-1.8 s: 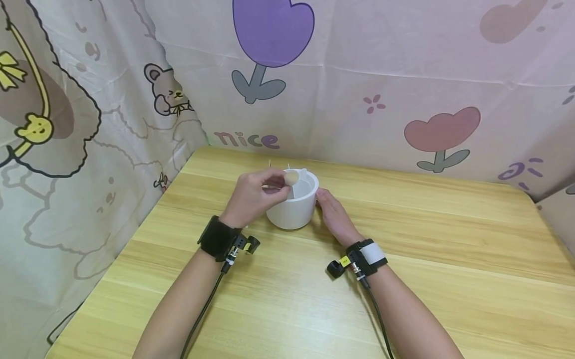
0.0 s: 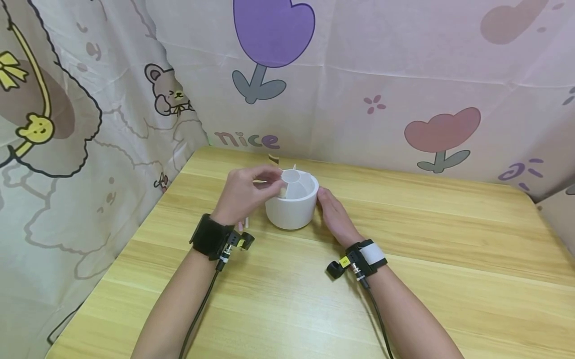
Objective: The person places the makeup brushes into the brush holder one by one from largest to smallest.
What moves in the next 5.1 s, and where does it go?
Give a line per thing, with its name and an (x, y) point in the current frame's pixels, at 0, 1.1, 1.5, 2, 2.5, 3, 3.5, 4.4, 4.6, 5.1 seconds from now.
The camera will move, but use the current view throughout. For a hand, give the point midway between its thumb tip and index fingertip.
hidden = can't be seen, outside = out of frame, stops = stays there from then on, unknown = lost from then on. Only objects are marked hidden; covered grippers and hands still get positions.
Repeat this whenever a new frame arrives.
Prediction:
large beige-bristled makeup brush: (281, 190) (273, 183) (272, 176) stops
left hand: (285, 180) (275, 173) (274, 172) (248, 165) (245, 180) (238, 190) (237, 198) (233, 207) stops

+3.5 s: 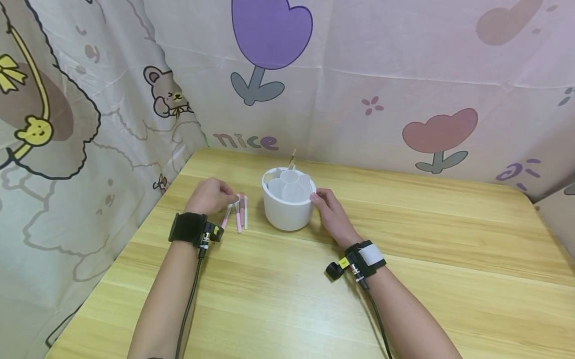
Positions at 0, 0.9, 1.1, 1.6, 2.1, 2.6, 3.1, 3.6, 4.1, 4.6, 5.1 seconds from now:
pink makeup brush: (226, 215) (226, 217) (227, 217) (227, 217) (226, 217) (225, 214) (225, 209) (228, 199) (233, 195) (234, 193) (239, 193)
left hand: (236, 199) (232, 208) (232, 209) (232, 209) (231, 210) (233, 203) (234, 197) (237, 189) (241, 185) stops

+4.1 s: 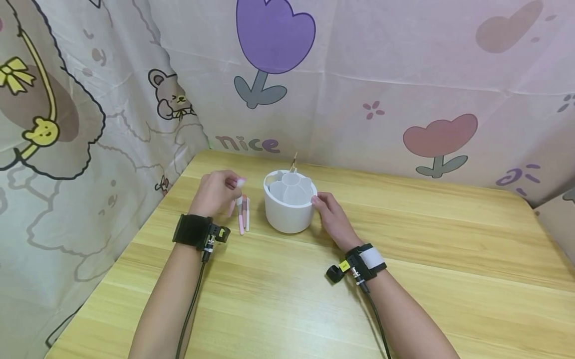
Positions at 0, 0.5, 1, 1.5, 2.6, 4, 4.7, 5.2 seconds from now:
pink makeup brush: (235, 196) (236, 194) (241, 195) (244, 193) (260, 185) (264, 175) (273, 181) (274, 182)
left hand: (243, 187) (244, 184) (245, 186) (247, 184) (263, 177) (266, 167) (275, 173) (277, 178)

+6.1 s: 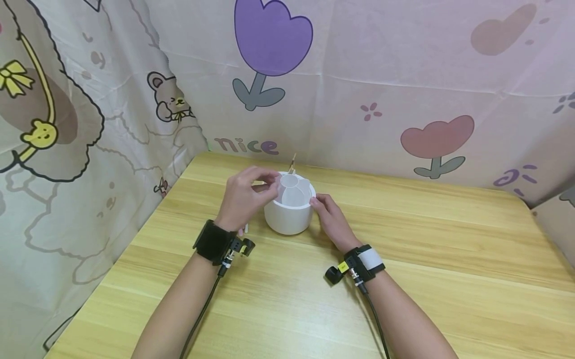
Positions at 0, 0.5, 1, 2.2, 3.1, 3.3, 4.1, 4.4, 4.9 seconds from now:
left hand: (280, 182) (265, 173) (252, 176) (244, 199) (244, 209) stops

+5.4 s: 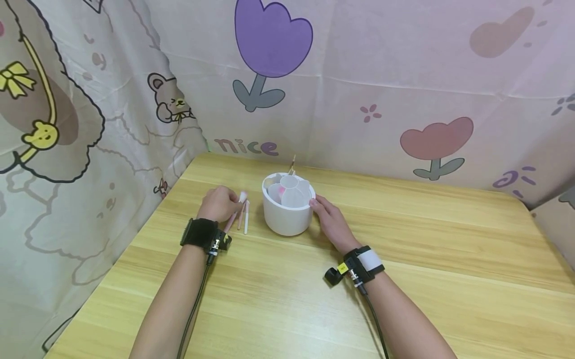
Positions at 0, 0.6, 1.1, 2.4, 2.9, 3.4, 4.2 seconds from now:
pink makeup brush: (235, 212) (238, 203) (242, 191) (257, 174) (264, 174) (272, 175) (286, 181)
left hand: (242, 208) (245, 196) (248, 185) (261, 171) (269, 171) (275, 174) (291, 183)

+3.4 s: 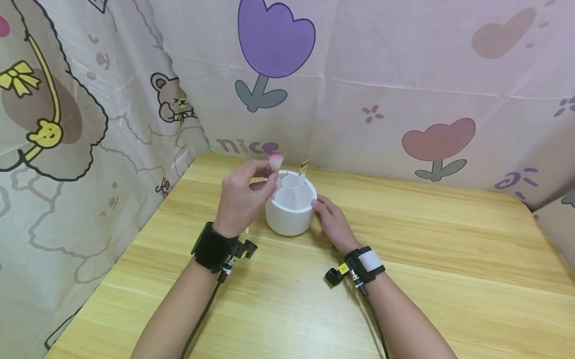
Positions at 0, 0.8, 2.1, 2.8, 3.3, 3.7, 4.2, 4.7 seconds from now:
pink makeup brush: (274, 175) (288, 181) (297, 189) (296, 205) stops
left hand: (278, 174) (293, 183) (297, 193) (293, 189) (275, 177) (262, 174) (259, 179) (258, 187)

